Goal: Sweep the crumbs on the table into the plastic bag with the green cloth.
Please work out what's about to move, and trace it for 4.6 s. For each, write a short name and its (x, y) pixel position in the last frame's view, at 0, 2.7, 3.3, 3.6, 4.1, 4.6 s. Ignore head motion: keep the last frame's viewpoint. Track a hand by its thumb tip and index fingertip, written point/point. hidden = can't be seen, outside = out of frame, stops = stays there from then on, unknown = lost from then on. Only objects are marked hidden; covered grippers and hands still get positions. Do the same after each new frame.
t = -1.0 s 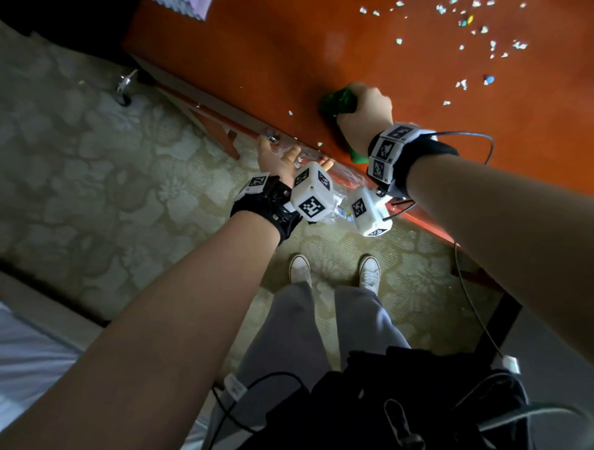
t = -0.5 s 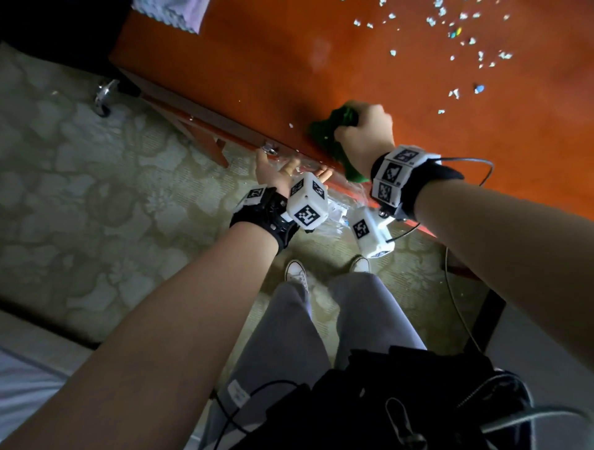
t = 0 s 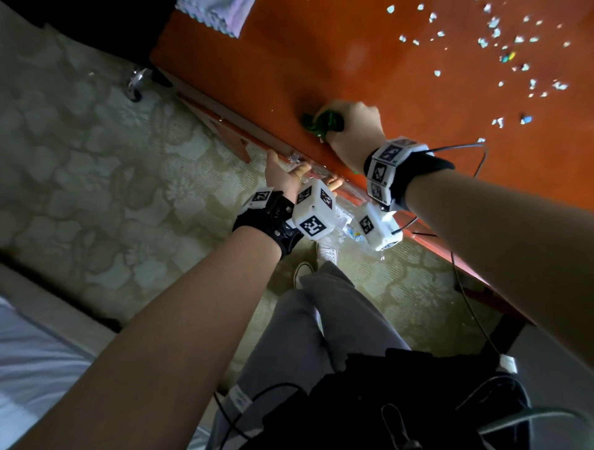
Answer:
green cloth: (322, 122) (560, 57) outside (573, 8) (488, 48) outside
clear plastic bag: (344, 225) (388, 213) (414, 204) (393, 212) (412, 208) (412, 206)
small white and colored crumbs: (503, 56) (503, 56) (503, 56) (503, 56) (424, 102) (400, 126)
left hand: (293, 138)/(297, 163) (401, 116)/(378, 123) (433, 129)/(415, 121) (407, 113)/(375, 117) (409, 93)/(389, 107) (408, 91)/(384, 117)
right hand: (338, 128)/(315, 118) (575, 72)/(562, 55) outside (592, 5)/outside (504, 49)/(486, 44) outside

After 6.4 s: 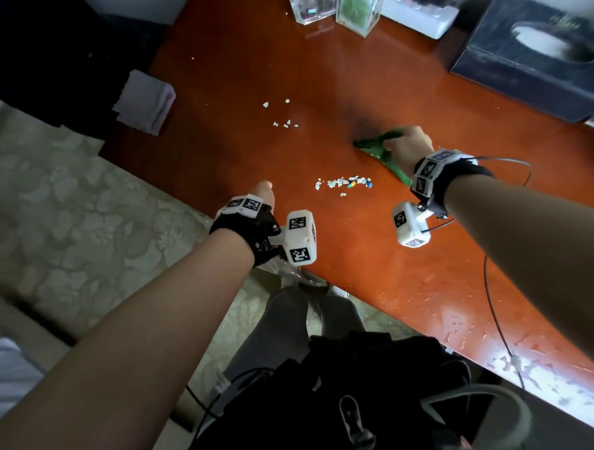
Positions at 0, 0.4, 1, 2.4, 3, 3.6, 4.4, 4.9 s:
green cloth: (381, 150) (349, 170) (353, 175) (330, 183) (305, 202) (275, 230) (287, 219) (274, 238)
clear plastic bag: (290, 271) (312, 293) (304, 293) (306, 300) (309, 304) (302, 314) (306, 314) (301, 309)
small white and colored crumbs: (344, 183) (341, 182) (332, 193) (332, 193) (318, 206) (288, 239) (284, 254) (278, 255)
left hand: (272, 189)/(266, 200) (263, 214)/(264, 236) (255, 233)/(274, 248) (257, 238)/(269, 246) (254, 233)/(268, 237) (250, 233)/(275, 247) (249, 237)/(276, 244) (248, 238)/(273, 249)
right hand: (390, 144)/(379, 135) (357, 173)/(347, 165) (366, 169)/(367, 156) (340, 169)/(346, 154) (311, 198)/(304, 190) (282, 225)/(275, 223) (295, 205)/(296, 195) (283, 231)/(282, 229)

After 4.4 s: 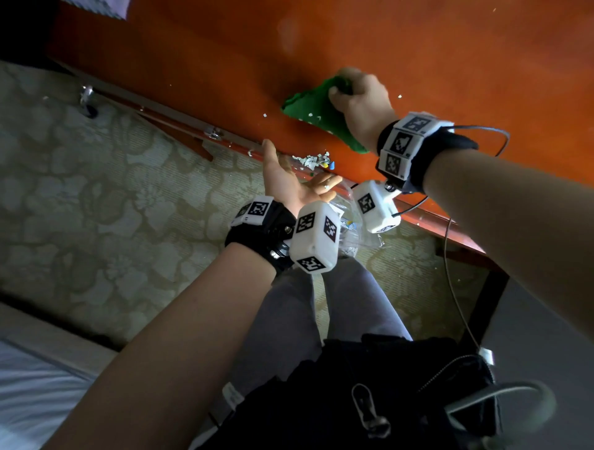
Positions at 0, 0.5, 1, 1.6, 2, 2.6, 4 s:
green cloth: (320, 109) (305, 137) (316, 119) (312, 132) (300, 156) (257, 109) (414, 78)
clear plastic bag: (348, 227) (342, 222) (347, 228) (345, 228) (343, 227) (326, 217) (360, 226)
small white and colored crumbs: (315, 161) (307, 164) outside stops
left hand: (272, 140)/(303, 152) (272, 141)/(301, 156) (271, 143)/(304, 159) (267, 145)/(295, 154) (266, 151)/(308, 154) (238, 134)/(270, 142) (280, 143)/(292, 152)
right hand: (334, 85)/(330, 77) (318, 124)/(313, 126) (332, 91)/(329, 89) (323, 104)/(318, 105) (304, 128)/(301, 133) (268, 89)/(266, 94) (439, 52)/(433, 54)

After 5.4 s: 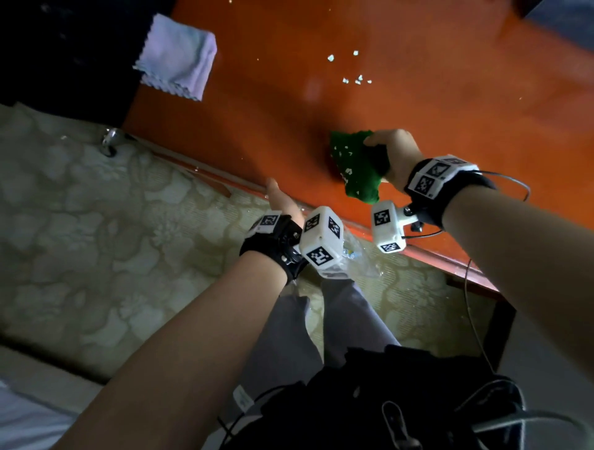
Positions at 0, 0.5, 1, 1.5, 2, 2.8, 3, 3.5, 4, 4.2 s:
green cloth: (358, 162) (404, 43) (350, 58) (326, 76) (310, 100) (292, 198) (312, 186) (291, 209) (313, 171) (304, 172)
clear plastic bag: (353, 258) (351, 259) (348, 260) (347, 256) (345, 253) (335, 249) (331, 245) (335, 256) (332, 254) (319, 246)
small white and colored crumbs: (354, 74) (354, 74) (339, 72) (326, 100) (305, 112) hidden hidden hidden hidden hidden
right hand: (361, 147)/(368, 146) (414, 11)/(412, 9) (352, 43)/(353, 32) (333, 59)/(333, 44) (315, 96)/(307, 90) (298, 184)/(296, 180) (319, 163)/(316, 167) (301, 197)/(298, 203) (323, 148)/(325, 155) (314, 149)/(315, 155)

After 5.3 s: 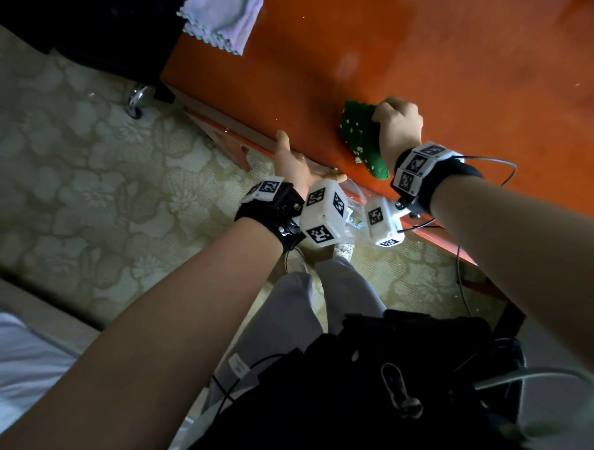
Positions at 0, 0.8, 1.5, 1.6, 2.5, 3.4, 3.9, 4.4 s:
green cloth: (363, 136) (344, 132) (347, 147) (361, 137) (346, 90) (310, 20) outside (262, 106)
clear plastic bag: (351, 212) (346, 210) (354, 222) (357, 222) (293, 208) hidden hidden (289, 197)
left hand: (284, 127)/(313, 154) (273, 125)/(293, 150) (288, 143)/(315, 158) (290, 145)/(321, 159) (235, 121)/(266, 132) unknown
right hand: (377, 113)/(375, 120) (358, 119)/(359, 116) (363, 126)/(356, 128) (376, 115)/(372, 120) (360, 67)/(361, 70) unknown

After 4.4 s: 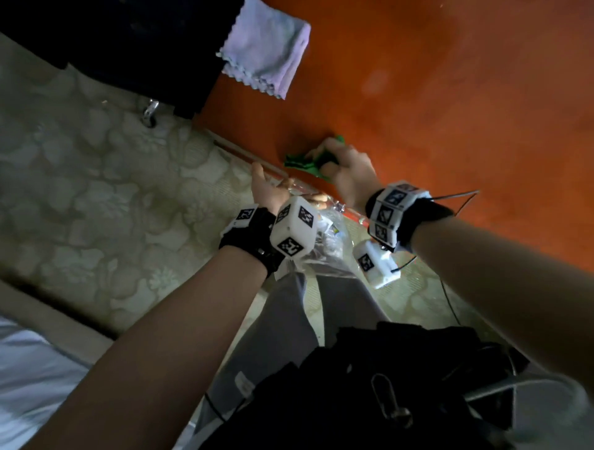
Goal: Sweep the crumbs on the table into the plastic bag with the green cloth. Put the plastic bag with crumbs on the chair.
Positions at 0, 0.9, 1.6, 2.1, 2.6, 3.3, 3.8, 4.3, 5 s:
green cloth: (311, 161) (289, 192) (335, 218) (325, 226) (279, 217) (50, 25) outside outside outside
clear plastic bag: (329, 243) (316, 258) (321, 231) (295, 229) (265, 227) (90, 85) outside outside outside
left hand: (276, 158)/(284, 173) (260, 165)/(292, 178) (262, 158)/(273, 173) unknown
right hand: (323, 171)/(312, 163) (309, 215)/(304, 198) (352, 232)/(347, 219) (336, 226)/(327, 222) (299, 200)/(280, 192) outside outside outside outside

